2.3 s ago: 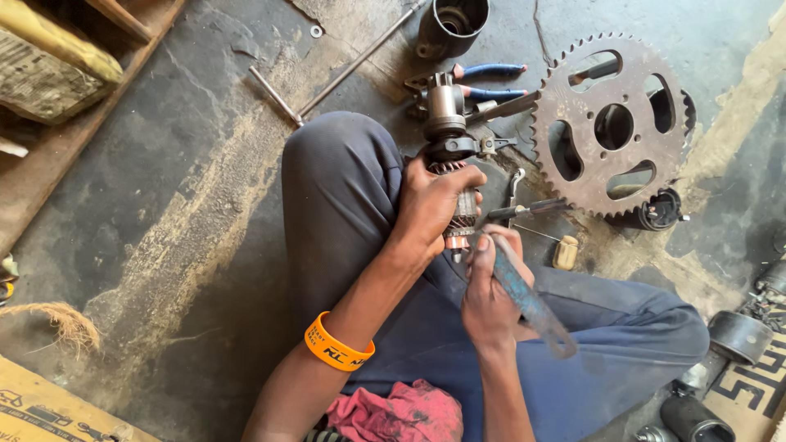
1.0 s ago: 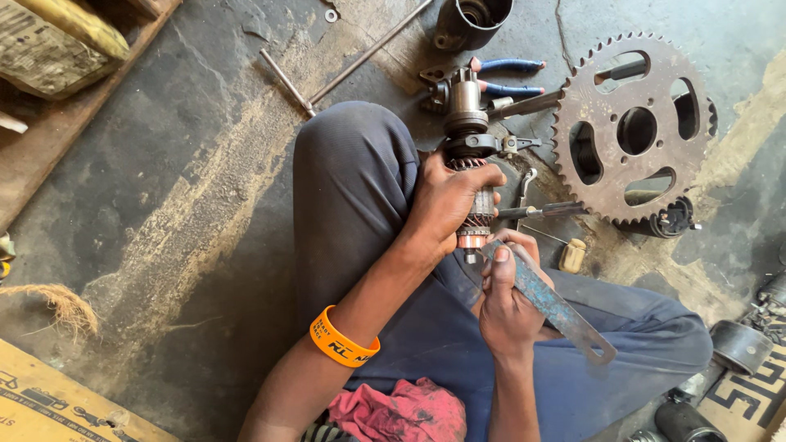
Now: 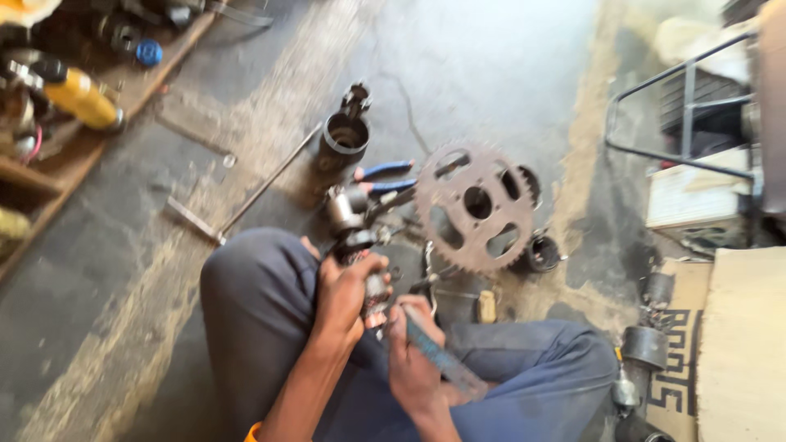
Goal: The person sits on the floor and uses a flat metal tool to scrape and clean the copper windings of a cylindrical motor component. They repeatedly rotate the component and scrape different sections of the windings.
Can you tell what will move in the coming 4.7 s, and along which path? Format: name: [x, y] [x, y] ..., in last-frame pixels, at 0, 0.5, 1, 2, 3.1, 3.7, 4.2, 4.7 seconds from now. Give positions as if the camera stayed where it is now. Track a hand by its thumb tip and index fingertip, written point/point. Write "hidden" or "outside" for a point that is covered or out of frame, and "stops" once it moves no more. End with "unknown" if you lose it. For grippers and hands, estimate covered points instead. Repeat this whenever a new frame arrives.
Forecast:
starter motor armature: [359, 260] [368, 263] [360, 256] [353, 252] [339, 248] [319, 230] [326, 240] [328, 238]
flat blue metal blade: [440, 356] [448, 342] [489, 362] [440, 343] [465, 351] [469, 338] [425, 338] [411, 335]
left hand: [384, 256]/[371, 245] [394, 257]/[379, 249] [379, 249]/[371, 244] [378, 257]/[367, 247] [373, 255]/[357, 234] [347, 239]/[334, 217] [355, 248]/[338, 228] [355, 247]/[337, 232]
right hand: [397, 312]/[391, 318] [403, 311]/[398, 313] [437, 331]/[411, 334] [387, 302]/[385, 319] [424, 333]/[424, 318] [445, 334]/[431, 326] [397, 325]/[393, 348] [381, 314]/[380, 329]

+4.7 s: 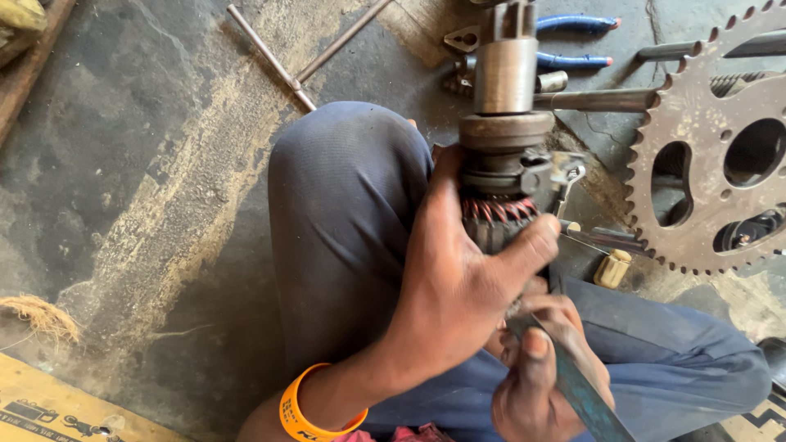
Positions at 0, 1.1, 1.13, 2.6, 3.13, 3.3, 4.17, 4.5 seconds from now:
starter motor armature: [502, 184] [478, 190] stops
flat blue metal blade: [577, 387] [583, 400] [581, 403] [574, 396] [589, 411] [584, 408] [564, 410] [577, 400]
left hand: [554, 230]/[519, 174] [523, 212]/[506, 179] [523, 211]/[505, 176] [520, 207]/[502, 170] [517, 202]/[507, 175] [519, 205]/[508, 180] [517, 200]/[505, 170] [519, 200]/[505, 171]
right hand: [541, 337]/[515, 328] [519, 316]/[499, 315] [520, 316]/[500, 314] [519, 310]/[501, 301] [533, 334]/[504, 315] [530, 337]/[499, 330] [514, 321]/[495, 330] [517, 310]/[497, 320]

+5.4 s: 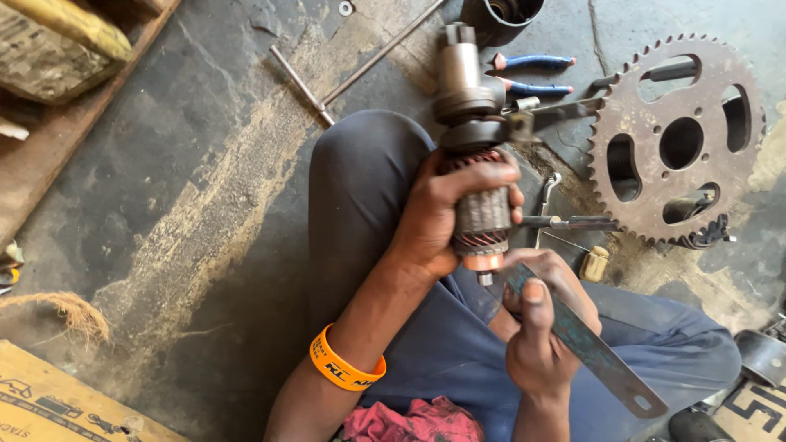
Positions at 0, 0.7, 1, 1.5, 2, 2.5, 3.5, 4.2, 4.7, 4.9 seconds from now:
starter motor armature: [474, 155] [487, 164] [483, 167] [486, 167] [486, 165] [484, 166] [486, 167] stops
flat blue metal blade: [583, 339] [572, 331] [568, 325] [566, 321] [574, 322] [570, 333] [580, 300] [575, 323] [569, 327] [575, 330]
left hand: [504, 173]/[507, 159] [523, 186]/[511, 166] stops
right hand: [538, 282]/[510, 283] [532, 263]/[503, 277] [533, 265]/[500, 275] [528, 271]/[500, 275] [536, 271]/[504, 273] [527, 272]/[498, 281] [542, 252]/[518, 262] [534, 261]/[504, 276] [530, 256]/[503, 258] [529, 265]/[502, 273]

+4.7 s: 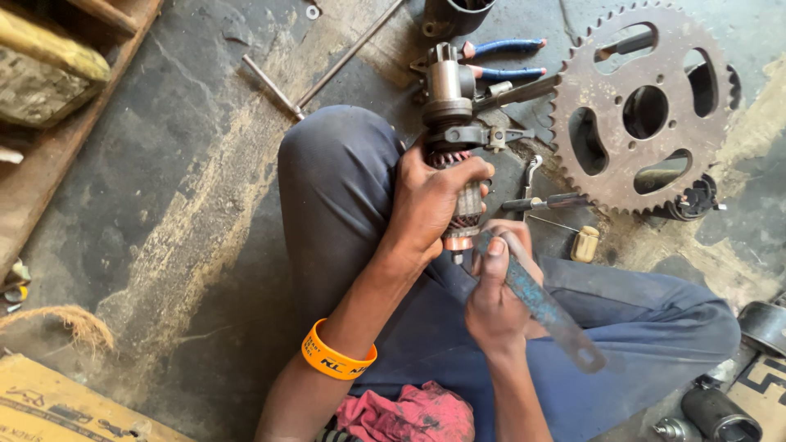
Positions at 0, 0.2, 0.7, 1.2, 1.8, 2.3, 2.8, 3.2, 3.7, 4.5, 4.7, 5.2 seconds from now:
starter motor armature: [451, 152] [454, 152] [454, 156] [456, 154] [453, 152] [454, 154] [456, 154] [454, 154] [458, 160] [448, 142] [444, 140] [437, 139]
flat blue metal blade: [543, 304] [548, 306] [549, 307] [565, 293] [560, 298] [544, 314] [562, 291] [561, 295] [602, 301] [460, 370] stops
red rag: [403, 414] [403, 414] [403, 414] [403, 414] [403, 414] [403, 414] [403, 414] [403, 414] [403, 414] [376, 421] [360, 428] [375, 436]
left hand: [486, 167]/[472, 149] [485, 166]/[473, 150] [488, 167]/[476, 155] [476, 162]/[480, 161] [475, 162]/[479, 161] [475, 160]/[475, 157] [481, 164]/[478, 159] [480, 161]/[475, 155] [475, 161]/[480, 159] [462, 171]/[483, 135] [459, 172]/[480, 134] [458, 162]/[474, 130]
right hand: [499, 238]/[477, 243] [498, 246]/[477, 257] [501, 243]/[479, 245] [513, 242]/[488, 252] [506, 243]/[480, 255] [501, 247]/[477, 262] [507, 231]/[484, 252] [507, 230]/[483, 238] [536, 290]/[515, 297] [457, 360]/[466, 338] [455, 361]/[462, 337] [400, 429]/[391, 395]

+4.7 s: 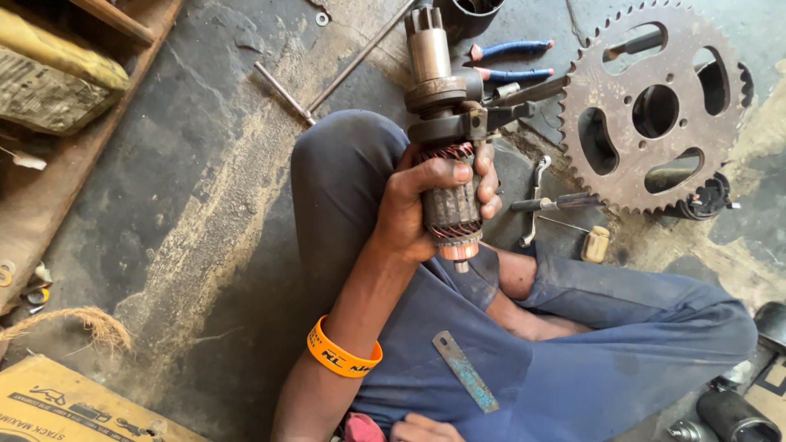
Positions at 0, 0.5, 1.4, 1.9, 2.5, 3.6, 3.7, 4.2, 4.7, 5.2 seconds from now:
starter motor armature: [445, 142] [437, 142] [435, 145] [440, 147] [447, 152] [446, 154] [447, 155] [452, 157] [454, 159] [485, 183]
flat blue metal blade: [465, 372] [465, 372] [621, 342] [563, 303] [534, 312] [541, 316] [540, 316] [536, 316] [541, 322] [583, 333]
red rag: [365, 430] [379, 438] [397, 429] stops
left hand: [459, 174]/[480, 136] [458, 164]/[474, 133] [462, 165]/[476, 151] [475, 170]/[474, 130] [480, 176]/[472, 142] [473, 170]/[472, 157] [475, 170]/[473, 156] [481, 174]/[476, 158] [481, 175]/[478, 161] [516, 210]/[509, 171]
right hand: [460, 364]/[467, 340] [405, 432]/[396, 397] [570, 320]/[541, 314] [496, 254]/[493, 250] [490, 247]/[476, 253] [490, 261]/[474, 260] [488, 259]/[474, 264] [488, 252]/[473, 255] [491, 259]/[474, 267] [519, 293]/[514, 318]

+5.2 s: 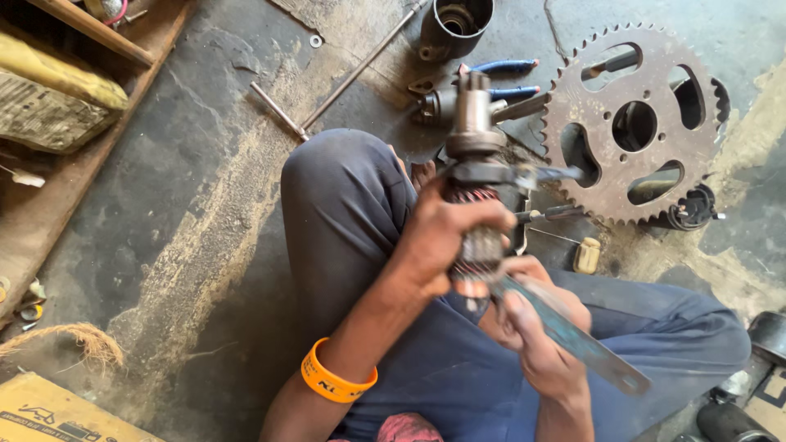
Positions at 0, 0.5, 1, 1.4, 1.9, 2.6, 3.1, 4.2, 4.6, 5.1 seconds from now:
starter motor armature: [475, 190] [544, 300] [510, 315] [483, 302] [457, 287] [433, 199] [430, 201] [435, 196] [436, 192] [442, 196]
flat blue metal blade: [572, 336] [642, 401] [611, 416] [585, 429] outside [538, 355] [540, 355] [542, 335] [554, 347] [555, 330]
left hand: [505, 216]/[498, 179] [526, 288]/[565, 271] [567, 402]/[566, 295] [535, 372]/[532, 268] [509, 352]/[501, 262] [454, 225]/[467, 179] [450, 226]/[460, 179] [459, 222]/[463, 175] [457, 215]/[467, 187] [461, 220]/[470, 189]
right hand: [510, 296]/[506, 322] [624, 394]/[597, 409] [593, 432]/outside outside [527, 439]/[541, 437] [471, 300]/[467, 314] [471, 299]/[467, 318] [474, 275]/[466, 299] [491, 297]/[475, 317] [482, 275]/[473, 304]

